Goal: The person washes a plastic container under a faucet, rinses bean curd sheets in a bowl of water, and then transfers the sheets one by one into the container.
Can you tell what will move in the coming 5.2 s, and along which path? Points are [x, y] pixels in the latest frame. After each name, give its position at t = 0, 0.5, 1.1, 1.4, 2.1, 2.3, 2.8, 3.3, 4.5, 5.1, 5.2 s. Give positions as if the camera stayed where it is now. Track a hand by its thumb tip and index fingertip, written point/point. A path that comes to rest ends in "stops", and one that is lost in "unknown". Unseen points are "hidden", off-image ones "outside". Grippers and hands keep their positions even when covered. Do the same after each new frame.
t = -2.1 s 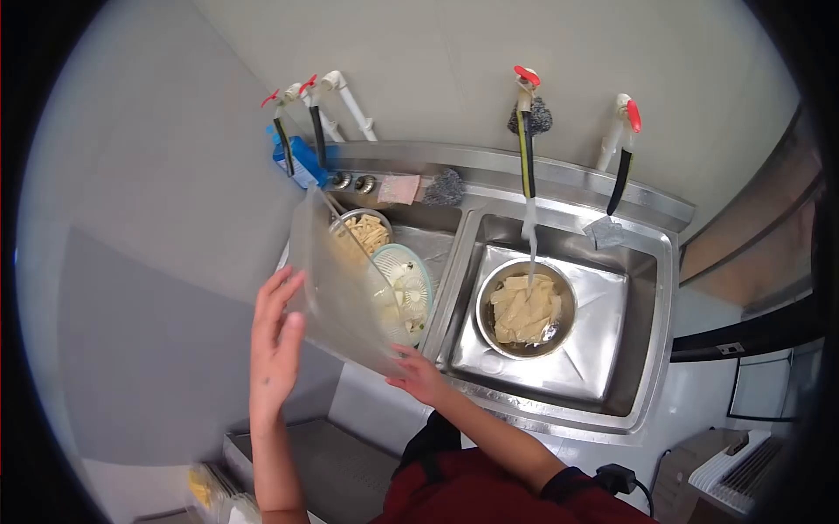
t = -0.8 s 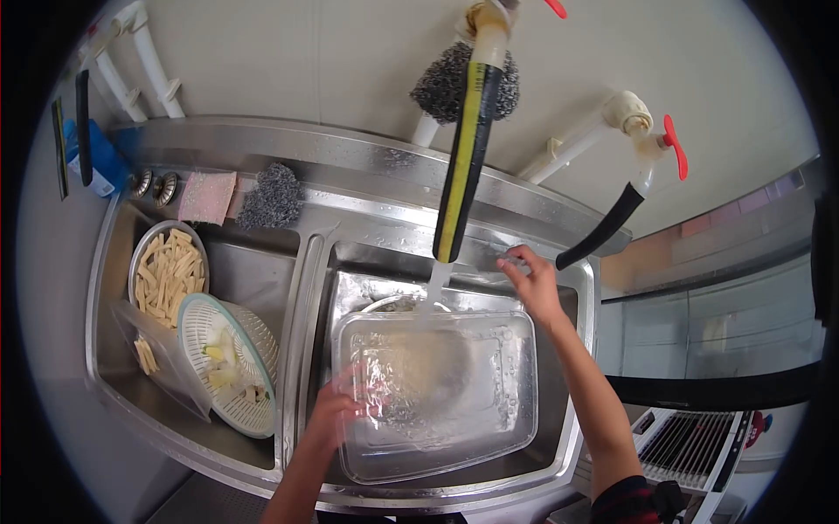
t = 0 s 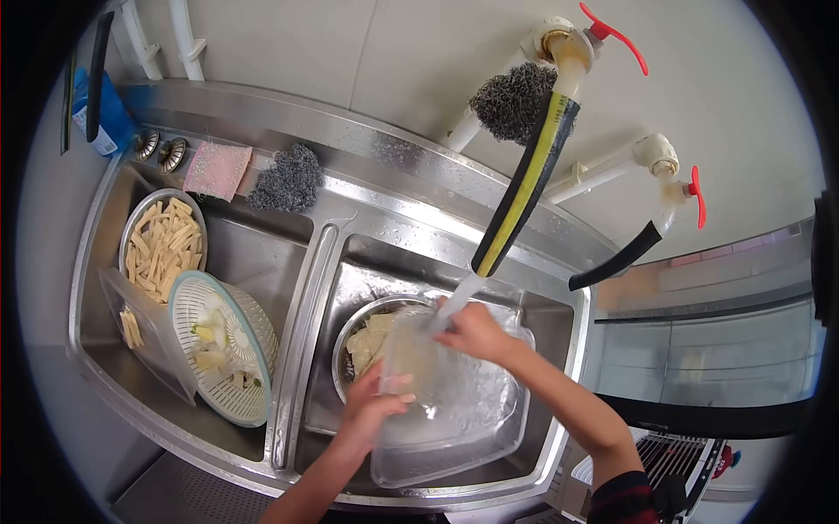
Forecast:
clear plastic container: [452, 393] [461, 403] [407, 394] [373, 375] [354, 384] [384, 345] [383, 351] [380, 307] [375, 287] [414, 313] [417, 312]
gray dishcloth: [439, 322] [391, 321] [420, 321] [444, 336] [420, 355] [420, 374] [420, 368] [389, 451] [404, 417] [376, 378] [365, 364]
left hand: [399, 400]/[392, 357] [406, 410]/[404, 369] [349, 430]/[335, 368] [319, 431]/[301, 357] [320, 444]/[289, 367] [327, 423]/[288, 345] [353, 460]/[308, 395] [278, 420]/[276, 364] [371, 394]/[351, 353] [376, 365]/[379, 355] [376, 365]/[379, 353]
right hand: [437, 331]/[442, 314] [407, 340]/[405, 315] [448, 332]/[445, 308] [456, 336]/[458, 325] [450, 333]/[448, 325] [450, 342]/[441, 337] [444, 330]/[433, 326] [398, 427]/[401, 420] [382, 406]/[388, 393] [406, 397]/[405, 365] [378, 374]/[378, 338]

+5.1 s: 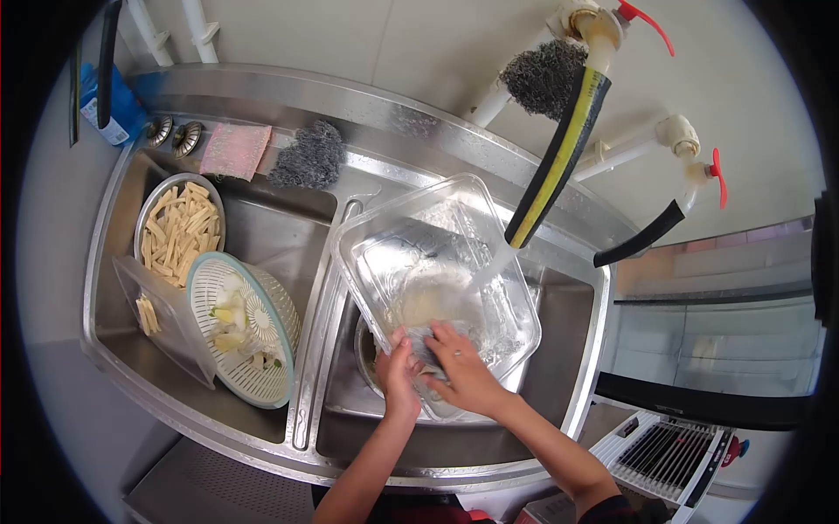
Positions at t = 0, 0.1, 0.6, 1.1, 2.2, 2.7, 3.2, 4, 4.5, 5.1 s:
clear plastic container: [439, 288] [444, 287] [452, 291] [455, 287] [544, 383] [440, 303] [438, 298] [438, 292] [459, 367] [464, 332]
gray dishcloth: [422, 346] [420, 330] [409, 251] [408, 249] hidden [526, 357] [468, 264] [468, 327] [498, 239] [498, 239]
left hand: [402, 342]/[403, 331] [401, 341]/[403, 330] [405, 342]/[405, 331] [410, 335]/[408, 325] [477, 408]/[475, 380] [358, 316]/[374, 344] [365, 324]/[384, 346] [366, 324]/[386, 345] [404, 421]/[397, 439] [471, 454]/[472, 442]
right hand: [431, 373]/[430, 341] [403, 351]/[403, 314] [395, 305]/[393, 269] [405, 280]/[407, 245] [589, 428]/[570, 414] [518, 389]/[520, 359] [442, 291]/[447, 252] [453, 359]/[452, 329] [565, 264]/[550, 252] [568, 410]/[560, 366]

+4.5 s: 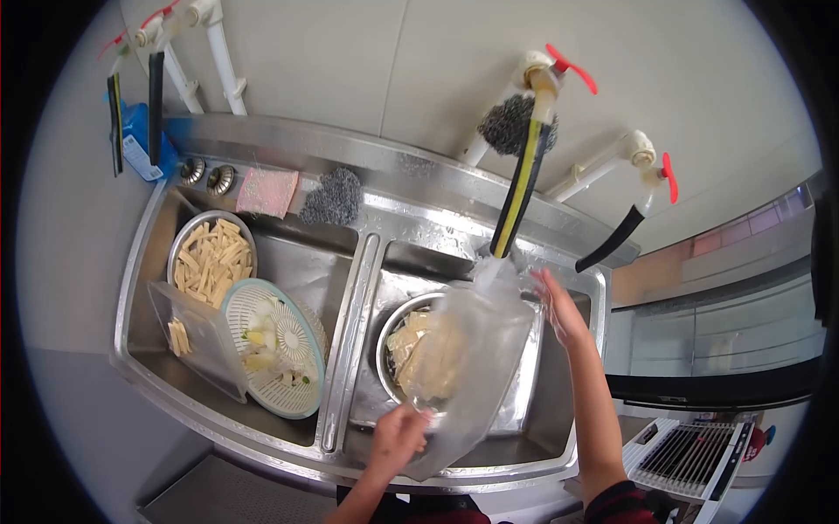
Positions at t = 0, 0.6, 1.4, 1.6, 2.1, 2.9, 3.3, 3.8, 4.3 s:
clear plastic container: [469, 373] [474, 344] [357, 434] [337, 432] [324, 449] stops
bunch of bean curd sheets: [419, 351] [419, 351] [419, 351] [419, 351] [419, 351] [450, 356] [486, 345] [449, 358] [439, 355]
left hand: [421, 408]/[416, 427] [480, 436]/[480, 425] [264, 497]/[263, 478] [242, 479]/[239, 470] [306, 523]/[306, 516] [453, 386]/[444, 377] [452, 381]/[444, 372] [444, 364]/[446, 361] [433, 365]/[419, 356]
right hand: [548, 272]/[539, 265] [568, 402]/[559, 365] [444, 480]/[448, 444] [411, 478]/[416, 449] [471, 433]/[471, 423] [466, 337]/[463, 337] [492, 328]/[486, 325] [456, 374]/[453, 364] [448, 358]/[455, 350]

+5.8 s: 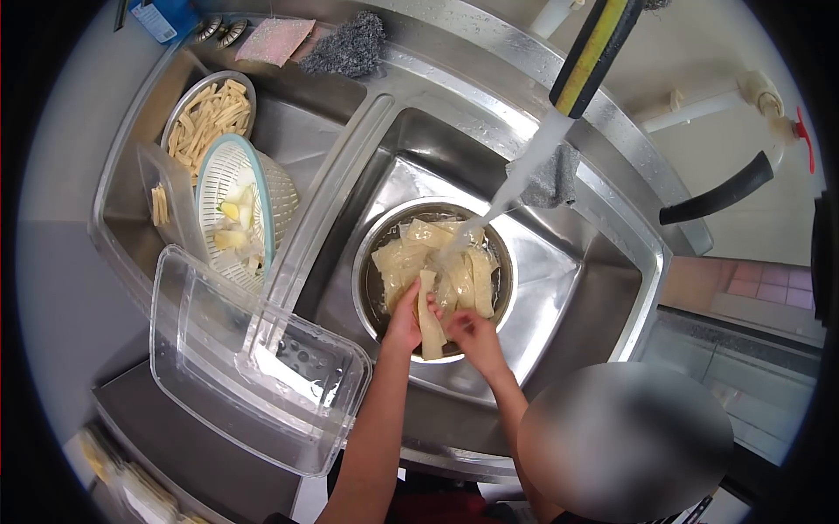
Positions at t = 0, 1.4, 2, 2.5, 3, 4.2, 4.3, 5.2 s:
bunch of bean curd sheets: [429, 314] [418, 308] [426, 295] [422, 301] [414, 293] [416, 303] [415, 305] [415, 297]
left hand: [412, 279]/[431, 283] [400, 279]/[424, 280] [407, 279]/[427, 278] [430, 289]/[433, 286] [420, 282]/[437, 285] [422, 281]/[431, 284] [422, 282]/[430, 285] [399, 277]/[420, 273]
right hand: [452, 323]/[455, 315] [443, 311]/[449, 296] [438, 300]/[436, 285] [472, 281]/[479, 264] [430, 323]/[433, 304] [474, 275]/[487, 263] [477, 272]/[488, 261] [431, 275]/[430, 258]

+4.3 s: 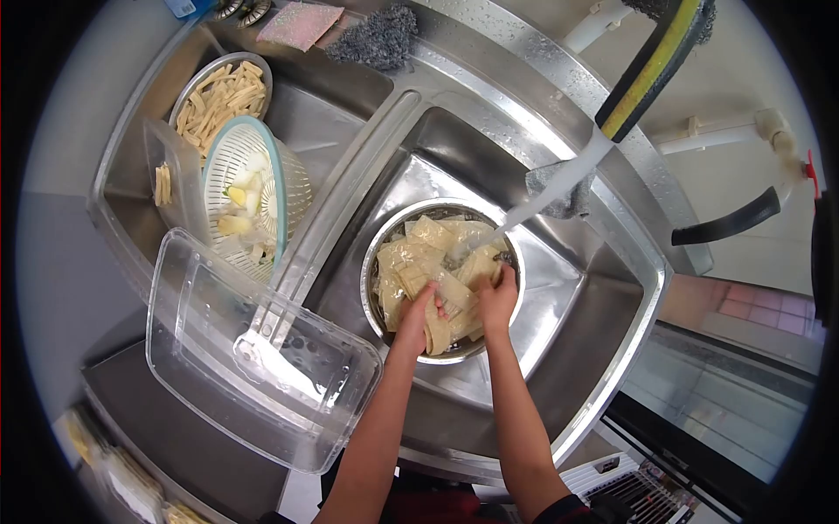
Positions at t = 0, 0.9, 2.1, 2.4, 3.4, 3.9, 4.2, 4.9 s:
bunch of bean curd sheets: [426, 305] [427, 298] [426, 302] [430, 303] [437, 310] [463, 323] [466, 340] [488, 397]
left hand: [431, 282]/[438, 285] [409, 276]/[429, 273] [422, 280]/[430, 280] [428, 281]/[438, 280] [428, 284]/[451, 286] [468, 290]/[477, 280] [466, 298]/[467, 308] [494, 384]/[510, 378]
right hand: [486, 276]/[497, 265] [443, 277]/[443, 259] [477, 265]/[479, 261] [505, 271]/[496, 270] [443, 311]/[456, 299] [470, 342]/[461, 338] [471, 354]/[464, 349] [490, 418]/[477, 405]

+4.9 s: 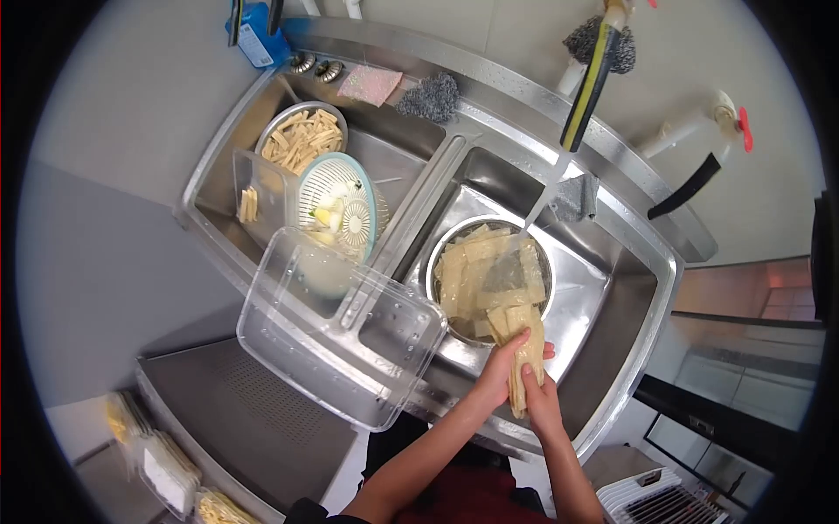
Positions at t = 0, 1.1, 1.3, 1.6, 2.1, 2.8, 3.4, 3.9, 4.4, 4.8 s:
bunch of bean curd sheets: [523, 351] [371, 342] [363, 335] [345, 337] [360, 349] [353, 331] [348, 330] [362, 349] [365, 340] [359, 323]
bean curd sheet: hidden hidden hidden hidden [370, 362] [393, 348] [396, 349] [397, 351] hidden hidden
bean curd sheet: hidden hidden hidden hidden hidden hidden hidden [373, 357] [387, 352] [389, 351]
left hand: [526, 333]/[540, 337] [386, 348]/[397, 336] [378, 338]/[388, 325] [358, 332]/[369, 323] [373, 352]/[385, 343] [370, 338]/[382, 325] [360, 322]/[373, 312] [372, 353]/[383, 338] [378, 336]/[379, 328] [371, 316]/[385, 302]
right hand: [526, 369]/[516, 364] [387, 384]/[399, 384] [389, 383]/[401, 378] [382, 384]/[390, 378] [364, 377]/[375, 373] [382, 371]/[388, 378] [384, 375]/[399, 379] [367, 373]/[378, 378] [377, 371]/[383, 378] [378, 371]/[385, 377]

